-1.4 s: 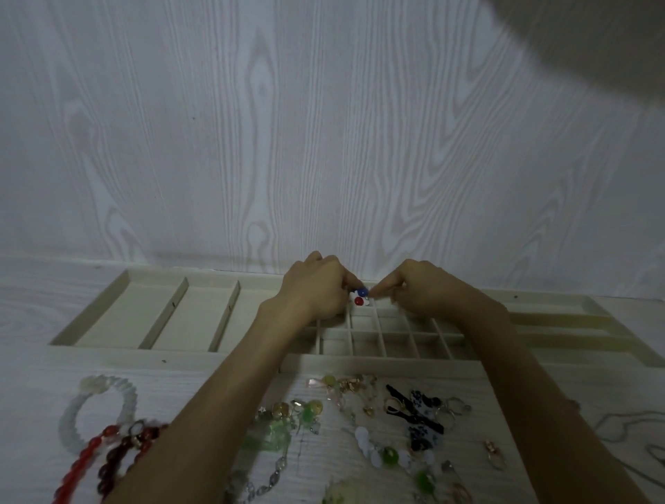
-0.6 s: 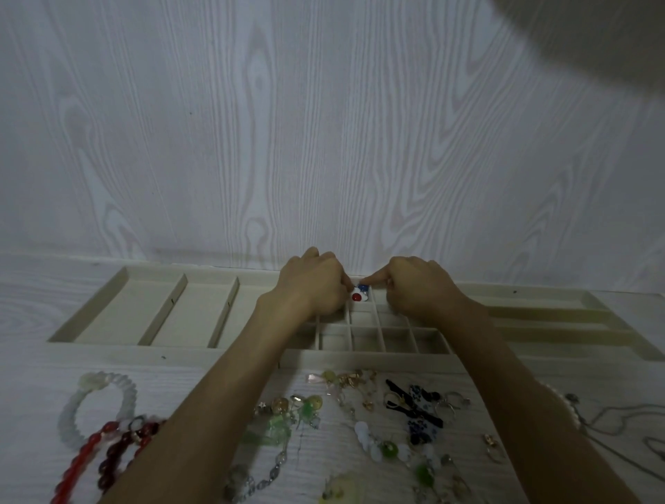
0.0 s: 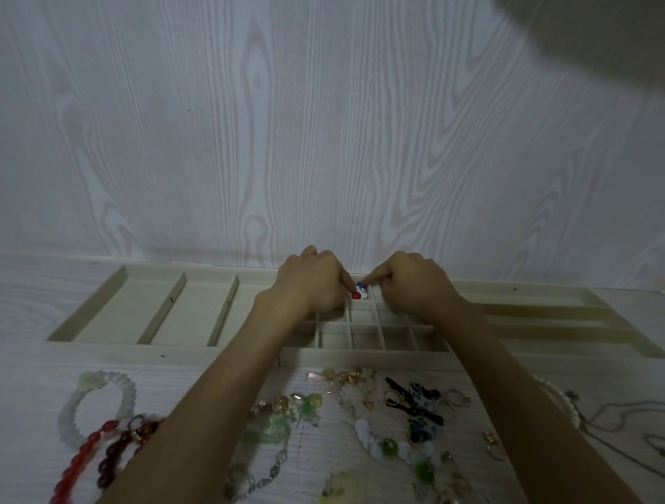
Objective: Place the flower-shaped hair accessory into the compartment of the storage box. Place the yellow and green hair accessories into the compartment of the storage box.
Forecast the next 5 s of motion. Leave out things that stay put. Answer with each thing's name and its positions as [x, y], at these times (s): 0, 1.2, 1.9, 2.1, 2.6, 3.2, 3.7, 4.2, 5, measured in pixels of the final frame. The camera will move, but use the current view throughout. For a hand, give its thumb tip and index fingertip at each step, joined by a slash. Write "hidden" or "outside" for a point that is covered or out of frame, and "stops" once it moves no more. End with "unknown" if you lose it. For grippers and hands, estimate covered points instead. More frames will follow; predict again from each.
yellow bead flower accessory: hidden outside [335, 439] [338, 426] [397, 415] [447, 309] [382, 290] [383, 287] [387, 289]
yellow bead flower accessory: hidden outside [327, 414] [326, 403] [324, 413] [336, 435] [336, 435] [336, 435] [350, 391]
left hand: [341, 281]/[360, 281] [333, 411]/[359, 405] [332, 431]/[340, 398] [331, 410]/[336, 396] [332, 405]/[332, 390] [347, 354]/[352, 340] [339, 371]/[350, 364] [346, 398]/[351, 388] [348, 380]/[361, 373]
right hand: [381, 274]/[362, 277] outside/[341, 479] [340, 425]/[335, 396] [347, 414]/[346, 391] [398, 388]/[379, 388] [461, 309]/[435, 297] [378, 285]/[381, 287] [378, 285]/[384, 275] [420, 242]/[417, 241]

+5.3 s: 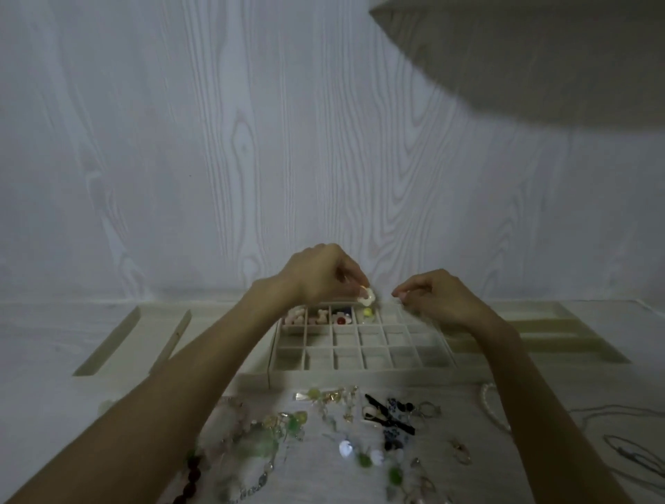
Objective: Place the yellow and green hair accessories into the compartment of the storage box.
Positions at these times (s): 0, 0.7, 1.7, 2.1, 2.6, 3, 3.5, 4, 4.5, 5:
yellow bead flower accessory: [366, 296] [369, 316] [366, 317] [367, 314] stops
green bead accessory with white disc: [363, 458] [363, 458] [363, 458] [363, 458] [363, 458] [363, 458] [367, 454] [322, 399] [338, 351] [390, 295]
left hand: [368, 291]/[371, 285] [368, 318]/[378, 305] [353, 302]/[364, 310] [350, 302]/[364, 308] [340, 284]/[361, 286] [296, 378]/[326, 368] [310, 419]/[332, 411] [317, 418]/[324, 394] [337, 357]/[341, 339] [392, 293]/[388, 290]
right hand: [400, 295]/[389, 294] [395, 299]/[385, 300] [392, 312]/[362, 306] [398, 307]/[364, 306] [409, 274]/[386, 278] [389, 403]/[374, 399] [360, 448]/[364, 449] [326, 394]/[325, 436] [341, 344]/[335, 351] [389, 288]/[391, 286]

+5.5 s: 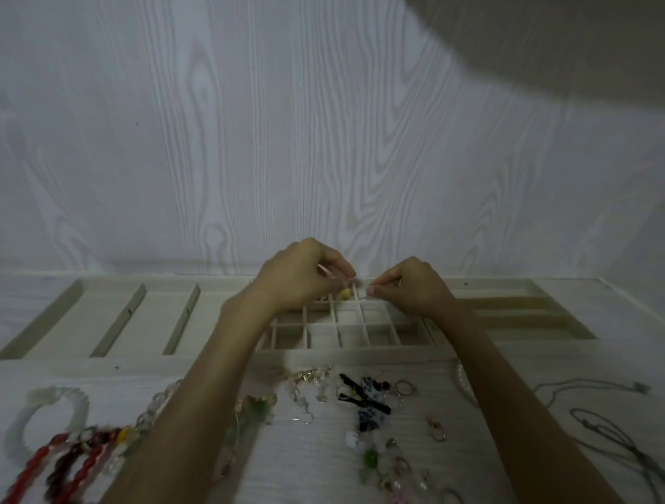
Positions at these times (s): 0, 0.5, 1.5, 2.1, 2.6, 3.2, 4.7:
green bead accessory with white disc: [371, 457] [371, 457] hidden [325, 263] [364, 235] [375, 262] [362, 289]
left hand: [349, 284]/[356, 278] [345, 326]/[357, 323] [388, 469]/[389, 456] [320, 259]/[331, 269] [357, 232]/[368, 239] [374, 252]/[377, 258] [363, 279]/[361, 273]
right hand: [365, 288]/[368, 288] [366, 285]/[372, 285] [377, 281]/[368, 284] [347, 263]/[334, 256] [367, 235]/[363, 223] [377, 261]/[377, 250] [386, 285]/[364, 291]

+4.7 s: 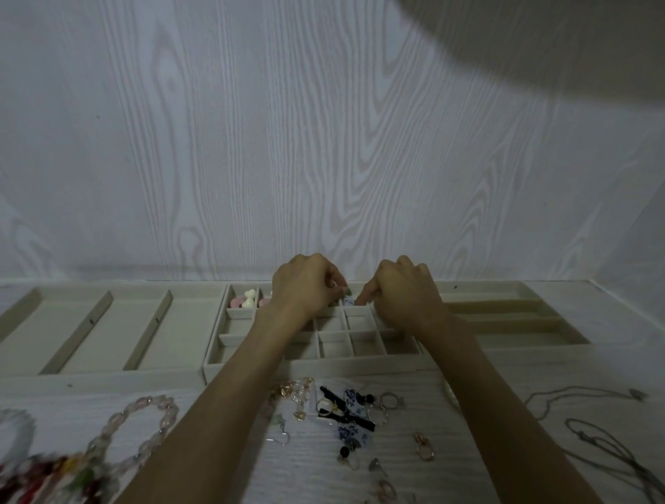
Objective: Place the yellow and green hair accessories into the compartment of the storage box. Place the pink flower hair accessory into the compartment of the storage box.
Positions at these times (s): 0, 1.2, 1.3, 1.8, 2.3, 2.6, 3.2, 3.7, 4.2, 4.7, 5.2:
left hand: [348, 283]/[346, 277] [349, 286]/[361, 292] [348, 285]/[360, 294] [333, 274]/[354, 288] [330, 278]/[352, 289] [329, 280]/[353, 284] [352, 284]/[357, 284] [335, 278]/[351, 289] [335, 282]/[353, 287] [327, 248]/[342, 248] [298, 332]/[315, 335]
right hand: [372, 290]/[350, 295] [372, 295]/[347, 290] [372, 294]/[347, 290] [387, 278]/[359, 279] [381, 288]/[355, 280] [379, 292]/[348, 289] [381, 287]/[354, 285] [374, 289]/[350, 288] [383, 288]/[351, 286] [392, 252]/[358, 252] [406, 375]/[382, 377]

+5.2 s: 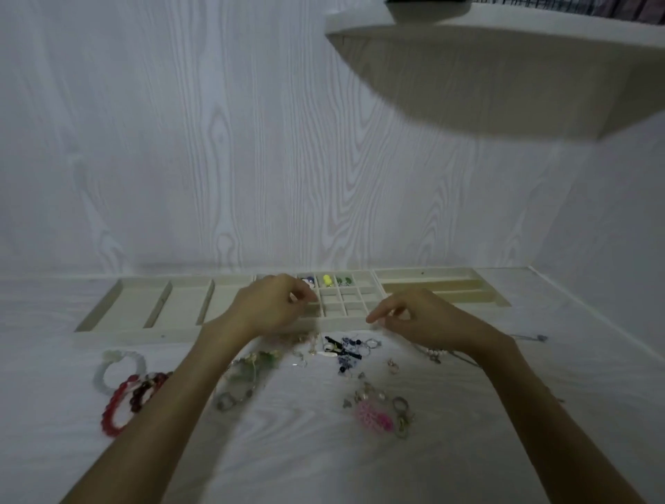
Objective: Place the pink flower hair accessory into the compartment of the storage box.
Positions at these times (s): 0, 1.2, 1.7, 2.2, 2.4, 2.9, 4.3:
pink flower hair accessory: [369, 414] [377, 407] [353, 349] [330, 339] [316, 330] [253, 303] [267, 295]
pink flower hair accessory: [383, 422] hidden [371, 357] [358, 334] [355, 332] [325, 385] [324, 386]
left hand: [310, 297]/[320, 300] [379, 406]/[381, 401] [357, 347]/[361, 345] [333, 334]/[339, 337] [316, 325]/[324, 326] [256, 293]/[260, 295] [271, 291]/[267, 289]
right hand: [377, 317]/[363, 320] [377, 402]/[379, 411] [371, 339]/[368, 334] [359, 326]/[351, 327] [358, 325]/[347, 318] [298, 376]/[301, 366] [269, 292]/[270, 290]

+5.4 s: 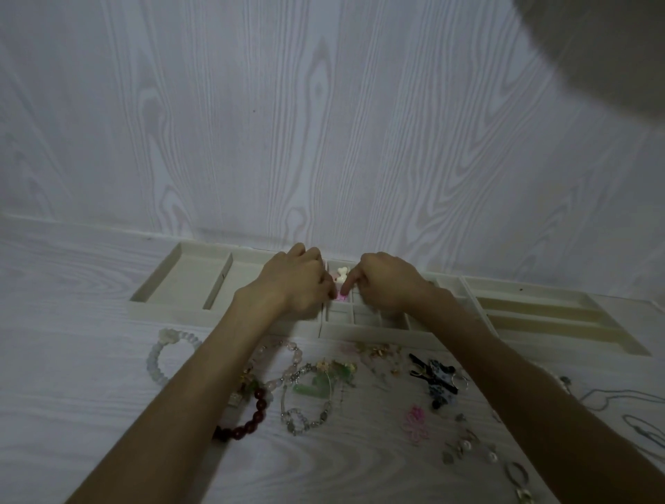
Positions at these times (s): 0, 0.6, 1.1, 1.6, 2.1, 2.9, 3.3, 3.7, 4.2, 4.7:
pink flower hair accessory: [417, 422] [417, 422] [421, 424] [418, 364] [435, 357] [364, 300] [342, 284] [341, 294] stops
left hand: [332, 277]/[339, 288] [352, 359]/[377, 360] [393, 403]/[412, 397] [409, 354]/[425, 375] [428, 321]/[439, 352] [373, 287]/[367, 284] [346, 275]/[350, 274] [341, 284]/[340, 278] [314, 266]/[338, 277] [340, 287]/[346, 290]
right hand: [362, 279]/[339, 292] [408, 370]/[391, 370] [420, 407]/[416, 406] [443, 369]/[430, 351] [461, 354]/[413, 323] [367, 285]/[363, 280] [347, 274]/[349, 273] [345, 277]/[340, 280] [360, 265]/[344, 269] [370, 276]/[347, 274]

